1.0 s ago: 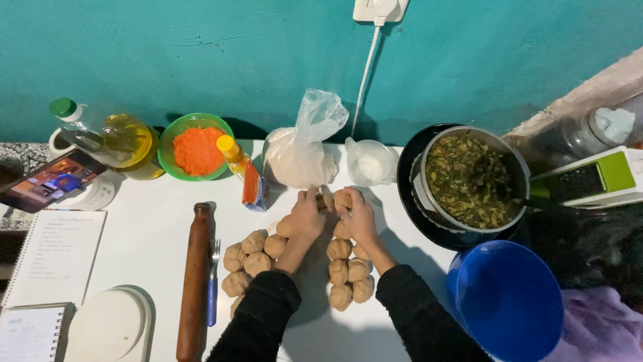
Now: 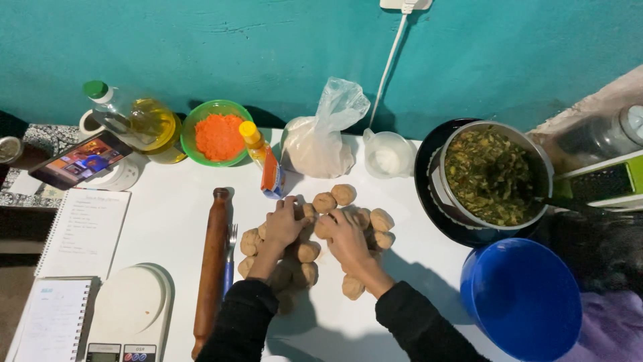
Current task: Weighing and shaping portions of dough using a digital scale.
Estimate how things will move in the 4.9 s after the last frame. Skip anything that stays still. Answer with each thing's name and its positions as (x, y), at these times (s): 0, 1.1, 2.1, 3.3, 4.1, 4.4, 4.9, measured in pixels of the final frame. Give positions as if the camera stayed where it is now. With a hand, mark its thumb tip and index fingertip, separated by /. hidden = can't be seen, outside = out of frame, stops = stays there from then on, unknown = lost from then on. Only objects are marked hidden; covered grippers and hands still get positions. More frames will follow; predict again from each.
brown dough ball: (325, 227) (311, 237) (303, 251) hidden hidden hidden hidden
brown dough ball: hidden hidden (270, 227) (279, 211) stops
brown dough ball: hidden hidden (271, 248) (277, 237) (284, 240) stops
brown dough ball: hidden hidden (275, 275) (275, 275) (277, 273) (294, 260) (297, 260)
brown dough ball: hidden hidden hidden hidden (252, 267) (253, 263) (268, 253)
left hand: (310, 218)/(295, 199) (288, 245)/(292, 216) (263, 236)/(257, 217) (253, 242)/(250, 221) (254, 243)/(245, 224) (258, 264)/(244, 246) (275, 262)/(259, 238)
right hand: (328, 236)/(321, 221) (324, 237)/(315, 228) (313, 260)/(295, 242) (286, 243)/(270, 232) (285, 277)/(268, 270) (306, 271)/(286, 259) (295, 312)/(286, 289)

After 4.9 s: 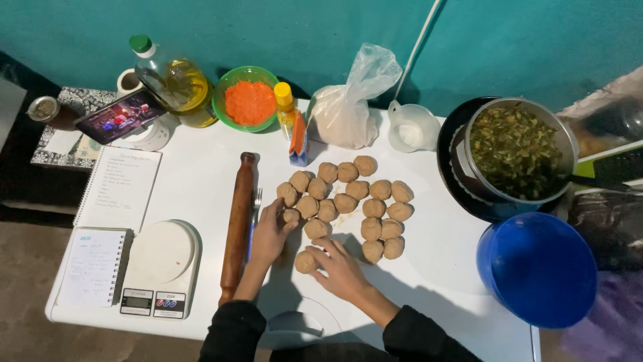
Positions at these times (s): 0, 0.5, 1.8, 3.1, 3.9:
brown dough ball: (305, 261) (303, 247) (308, 249) (308, 249) hidden
brown dough ball: (290, 216) (293, 229) stops
brown dough ball: (281, 249) (282, 250) (272, 237) stops
brown dough ball: (373, 250) (373, 250) (374, 247) (384, 206) hidden
brown dough ball: (393, 247) (393, 247) (383, 248) (405, 207) (401, 175)
left hand: (298, 224)/(283, 201) (293, 263)/(277, 231) (375, 259)/(365, 236) (379, 206)/(376, 194) (380, 186)/(380, 173)
right hand: (317, 271)/(308, 249) (308, 265)/(294, 246) (374, 256)/(390, 242) (396, 213)/(408, 200) (396, 186)/(403, 166)

